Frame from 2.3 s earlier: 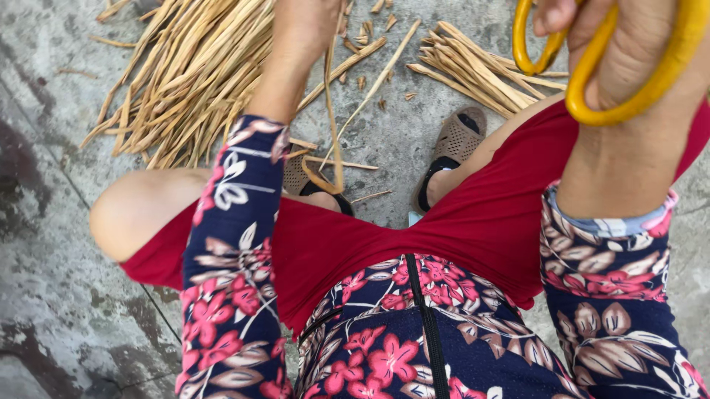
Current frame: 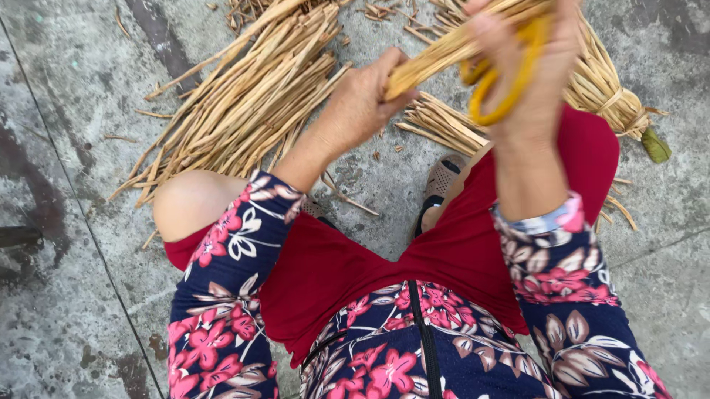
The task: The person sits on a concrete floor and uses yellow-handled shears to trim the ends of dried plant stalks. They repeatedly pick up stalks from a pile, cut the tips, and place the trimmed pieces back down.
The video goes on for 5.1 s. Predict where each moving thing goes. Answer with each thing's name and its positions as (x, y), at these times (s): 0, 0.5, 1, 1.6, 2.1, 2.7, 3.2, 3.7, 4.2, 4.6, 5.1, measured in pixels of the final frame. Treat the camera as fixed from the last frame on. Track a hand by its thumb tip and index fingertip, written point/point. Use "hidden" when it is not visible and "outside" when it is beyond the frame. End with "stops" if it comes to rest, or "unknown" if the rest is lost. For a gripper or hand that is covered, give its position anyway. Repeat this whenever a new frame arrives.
yellow-handled shears: (513, 61) hidden hidden hidden (490, 91) (447, 84) (473, 94) (479, 107) (540, 77) outside outside
small bunch of dried stalks: hidden hidden hidden hidden hidden hidden (312, 128) (318, 76) outside outside (339, 37)
left hand: (410, 95)/(400, 74) (294, 84)/(282, 41) (282, 86)/(276, 61) (283, 92)/(278, 70) (288, 108)/(282, 84) (308, 108)/(301, 94) (337, 101)/(333, 95) (320, 67)/(329, 51) outside outside outside

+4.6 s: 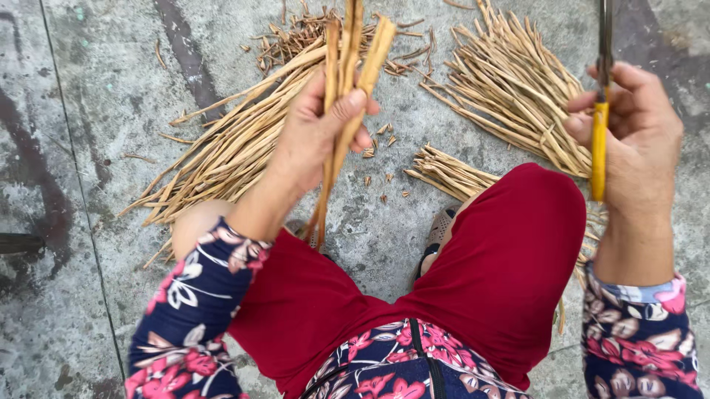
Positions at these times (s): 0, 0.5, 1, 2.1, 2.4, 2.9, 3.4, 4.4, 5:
yellow-handled shears: (601, 105) (440, 95) (430, 95) (384, 143) (404, 119) (431, 105) (447, 100) (396, 134) (381, 145)
small bunch of dried stalks: (342, 111) (355, 151) (353, 134) (334, 138) (343, 137) (378, 134) (364, 159) (331, 150) (330, 154)
left hand: (358, 93)/(363, 81) (378, 136)/(380, 120) (375, 119)/(368, 109) (344, 111)/(341, 105) (357, 115)/(355, 109) (397, 140)/(388, 126) (371, 130)/(388, 133) (338, 113)/(336, 104) (340, 116)/(338, 110)
right hand: (570, 120)/(601, 76) (407, 115)/(433, 60) (394, 115)/(417, 64) (349, 163)/(372, 120) (372, 129)/(383, 104) (388, 112)/(419, 77) (413, 116)/(421, 67) (357, 158)/(376, 96) (351, 166)/(367, 130)

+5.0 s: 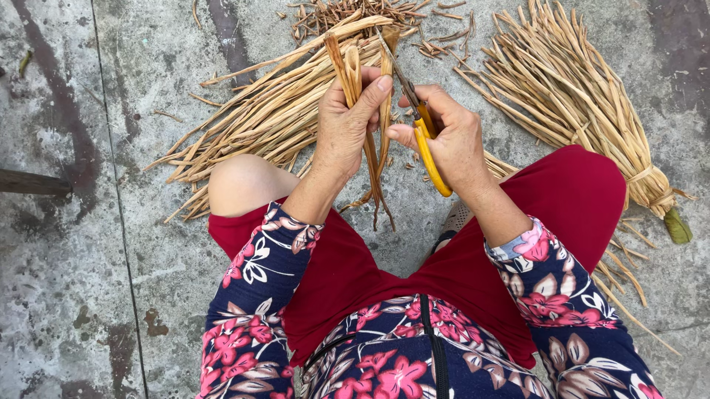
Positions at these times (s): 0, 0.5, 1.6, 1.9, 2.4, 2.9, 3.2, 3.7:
yellow-handled shears: (419, 117) (416, 114) (453, 92) (471, 82) (466, 89) (418, 119) stops
small bunch of dried stalks: (367, 122) (365, 122) (411, 102) (393, 120) (391, 132) (370, 125) stops
left hand: (382, 83)/(381, 77) (384, 85)/(382, 80) (416, 111)/(405, 67) (412, 102)/(413, 88) (411, 110)/(411, 104) (380, 84)/(378, 78) (379, 83)/(377, 78) (384, 90)/(384, 85)
right hand: (387, 135)/(407, 102) (387, 130)/(404, 101) (408, 97)/(439, 62) (426, 93)/(451, 55) (424, 93)/(443, 59) (380, 140)/(405, 79) (377, 139)/(404, 88) (388, 130)/(402, 105)

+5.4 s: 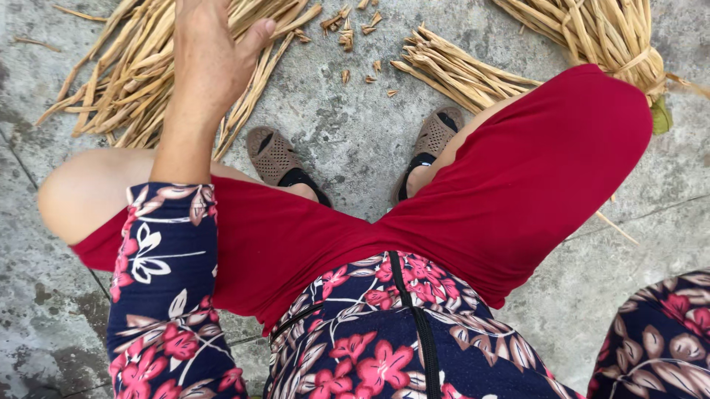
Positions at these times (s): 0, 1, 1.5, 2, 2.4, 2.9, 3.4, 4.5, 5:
yellow-handled shears: hidden (508, 48) (613, 36) (631, 29) outside outside outside outside (379, 13)
small bunch of dried stalks: hidden hidden (270, 18) outside outside (387, 12) (363, 9) (302, 7) (303, 15)
left hand: (270, 29)/outside (279, 5)/outside (267, 17)/(264, 0) outside outside (405, 51)/(414, 27) outside outside outside
right hand: (670, 18)/outside (484, 47)/(507, 25) (590, 56)/(613, 36) (607, 50)/(640, 25) outside outside outside (339, 50)/outside (327, 55)/outside

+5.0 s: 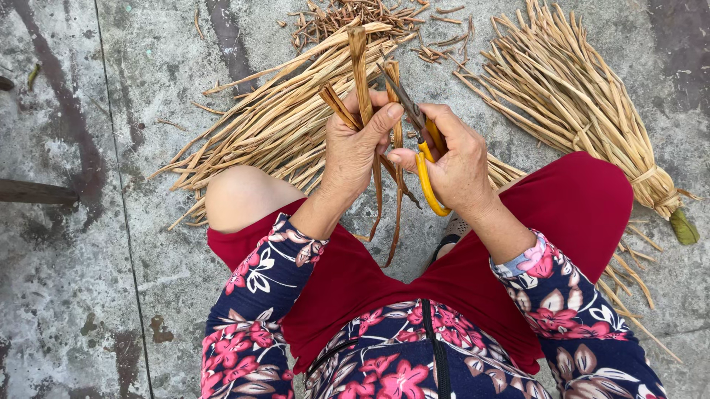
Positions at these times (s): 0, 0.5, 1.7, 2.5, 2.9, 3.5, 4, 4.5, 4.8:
yellow-handled shears: (423, 137) (433, 131) (468, 118) (415, 143) (427, 135) (461, 117) (477, 110) (443, 124) (417, 137)
small bunch of dried stalks: (375, 135) (381, 138) (401, 150) (373, 141) (378, 142) (404, 131) (393, 144) (377, 142) (375, 144)
left hand: (395, 110)/(390, 104) (396, 115)/(396, 111) (425, 141)/(420, 122) (384, 104)/(381, 103) (384, 105)/(388, 102) (429, 138)/(422, 100) (406, 111)/(408, 110) (395, 108)/(393, 97) (384, 101)/(384, 96)
right hand: (387, 158)/(419, 112) (403, 139)/(417, 119) (425, 125)/(450, 87) (381, 162)/(410, 119) (397, 138)/(413, 121) (419, 119)/(443, 87) (429, 118)/(455, 86) (400, 138)/(427, 92) (381, 156)/(416, 104)

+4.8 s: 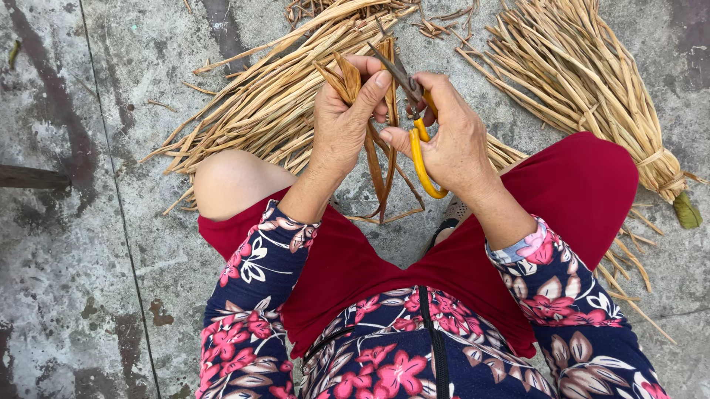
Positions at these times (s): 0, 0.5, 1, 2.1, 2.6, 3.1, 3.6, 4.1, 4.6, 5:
yellow-handled shears: (417, 116) (413, 119) (433, 94) (477, 80) (592, 135) (678, 176) (481, 128) (522, 139) (620, 104) (596, 36)
small bunch of dried stalks: (372, 124) (368, 124) (357, 114) (430, 95) hidden hidden hidden hidden hidden hidden
small bunch of dried stalks: hidden hidden hidden hidden hidden hidden (344, 120) (335, 128) (359, 62) (404, 77)
left hand: (381, 77)/(381, 71) (376, 77)/(375, 75) (375, 70)/(366, 57) (429, 123)/(419, 100) (336, 90)/(329, 69) (341, 109)/(335, 100) (344, 122)/(339, 113) (337, 126)/(334, 115) (383, 37)/(384, 38) (432, 76)/(435, 59)
right hand: (379, 137)/(416, 81) (377, 136)/(408, 95) (394, 106)/(415, 72) (450, 87)/(466, 62) unknown

